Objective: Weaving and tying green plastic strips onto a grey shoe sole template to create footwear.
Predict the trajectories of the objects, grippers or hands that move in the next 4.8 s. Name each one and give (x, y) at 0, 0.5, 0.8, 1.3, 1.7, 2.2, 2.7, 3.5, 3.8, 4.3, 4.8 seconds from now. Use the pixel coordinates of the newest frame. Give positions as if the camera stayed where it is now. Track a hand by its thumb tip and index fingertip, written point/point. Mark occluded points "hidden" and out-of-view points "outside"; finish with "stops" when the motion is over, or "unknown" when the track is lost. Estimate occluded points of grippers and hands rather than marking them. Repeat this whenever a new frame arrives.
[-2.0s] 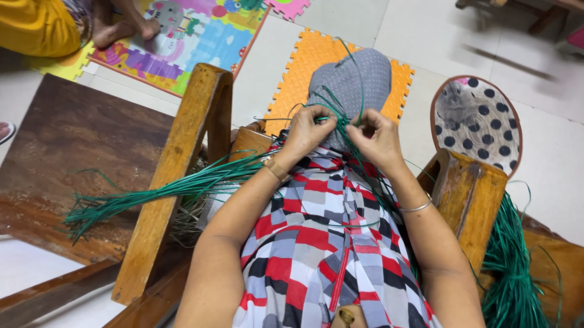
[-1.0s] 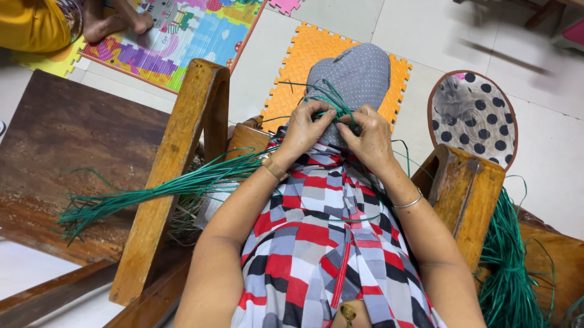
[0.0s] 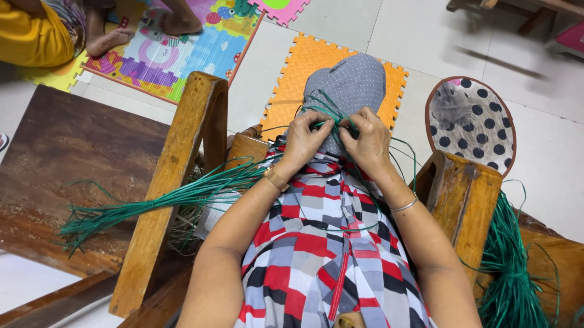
right hand: (342, 131)/(344, 128) (342, 127)/(342, 123) (340, 120)/(341, 116) (334, 117)/(338, 115) (338, 120)/(345, 120) (334, 143)/(336, 141) (337, 140)/(343, 141) (338, 138)/(338, 136) (344, 117)/(344, 113) (411, 84)/(419, 62) (351, 127)/(359, 107)

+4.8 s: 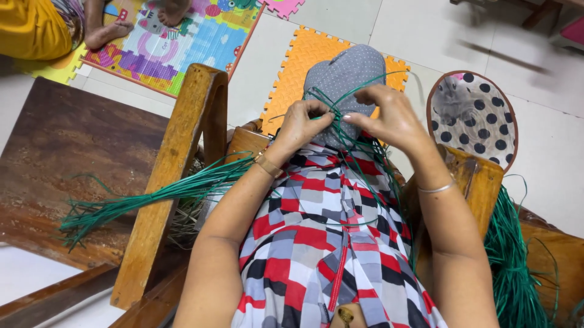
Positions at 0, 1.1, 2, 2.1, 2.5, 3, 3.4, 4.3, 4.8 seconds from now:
partly woven green plastic strip piece: (337, 116) (337, 111) (342, 120) (338, 121) (331, 122) (334, 123) (338, 122) (337, 133) (338, 126)
left hand: (332, 118)/(330, 116) (344, 116)/(339, 107) (197, 36)/(113, 16) (201, 28)/(119, 8) (336, 108)/(332, 111) (330, 108)/(339, 116) (330, 114)/(331, 127) (292, 40)/(296, 36) (255, 122)/(249, 106)
right hand: (351, 118)/(359, 98) (348, 127)/(350, 128) (340, 139)/(358, 121) (342, 130)/(355, 120) (345, 121)/(349, 124) (351, 116)/(354, 124) (354, 115)/(357, 128) (347, 131)/(352, 137) (358, 123)/(363, 127)

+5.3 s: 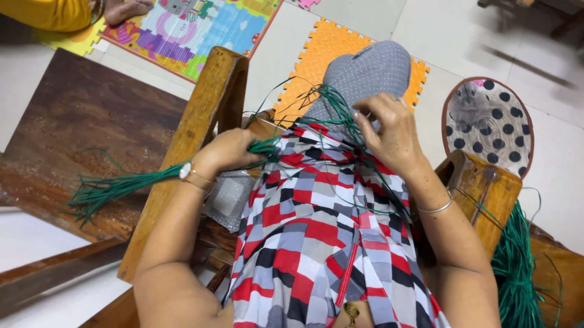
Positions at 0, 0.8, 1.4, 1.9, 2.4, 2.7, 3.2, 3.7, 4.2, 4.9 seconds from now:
slim bundle of green plastic strips: (175, 171) (188, 160) (188, 163) (184, 174) stops
single long green plastic strip: hidden (295, 135) (299, 134) (484, 66) (400, 120) (371, 111) (318, 113) (341, 133) hidden hidden
left hand: (260, 162)/(256, 155) (276, 142)/(287, 131) (272, 146)/(284, 133) (267, 157)/(269, 138) (295, 116)/(302, 99) (371, 101)/(379, 101) (283, 94)/(274, 93) (334, 136)/(334, 134) (338, 125)/(337, 121) (335, 124)/(336, 119)
right hand: (355, 114)/(354, 109) (302, 143)/(300, 134) (324, 133)/(324, 130) (557, 59)/(552, 53) (397, 120)/(391, 117) (372, 120)/(369, 116) (367, 126)/(366, 125) (351, 133)/(350, 131) (356, 122)/(355, 120) (355, 119)/(355, 119)

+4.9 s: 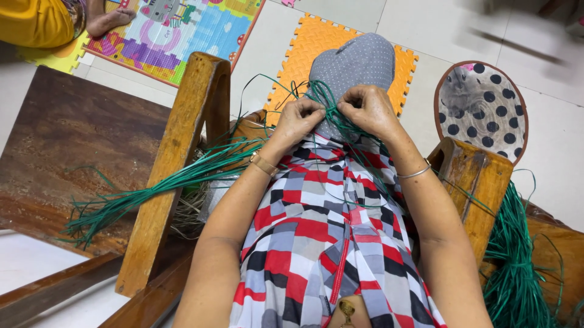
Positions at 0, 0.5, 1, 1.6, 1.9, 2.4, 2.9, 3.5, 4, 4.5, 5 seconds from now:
partly woven green plastic strip piece: (331, 111) (331, 110) (331, 108) (331, 111) (331, 108) (329, 104) (331, 109) (339, 109) (342, 109) (342, 115) (340, 113)
right hand: (343, 108)/(343, 107) (342, 109)/(342, 105) (336, 119)/(349, 106) (348, 117)/(348, 110) (347, 106)/(345, 100) (335, 88)/(334, 83) (342, 93)/(346, 89) (349, 100)/(348, 98) (351, 102)/(349, 98) (345, 152)/(359, 125) (345, 139)/(357, 145)

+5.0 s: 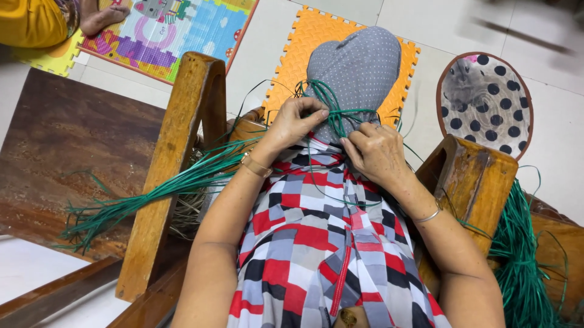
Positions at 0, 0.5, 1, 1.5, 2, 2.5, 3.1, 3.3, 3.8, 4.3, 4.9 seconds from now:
right hand: (343, 138)/(355, 145) (344, 137)/(356, 147) (342, 142)/(357, 144) (341, 122)/(341, 116) (342, 123)/(341, 114) (344, 121)/(341, 111) (341, 109)/(343, 105) (346, 108)/(348, 104) (341, 123)/(346, 117) (340, 129)/(342, 127) (338, 134)/(339, 131)

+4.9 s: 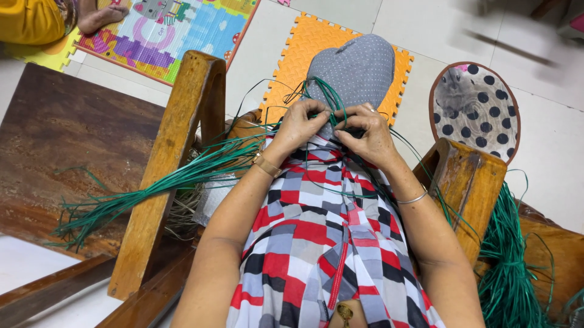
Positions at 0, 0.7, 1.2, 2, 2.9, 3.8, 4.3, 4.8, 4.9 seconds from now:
left hand: (327, 116)/(329, 113) (325, 112)/(327, 110) (328, 122)/(335, 125) (319, 121)/(325, 111) (333, 114)/(339, 111) (344, 100)/(356, 88) (316, 122)/(315, 116) stops
right hand: (336, 132)/(336, 128) (352, 129)/(350, 96) (364, 127)/(358, 118) (423, 139)/(432, 128) (351, 125)/(346, 121) (541, 45)/(535, 32) unknown

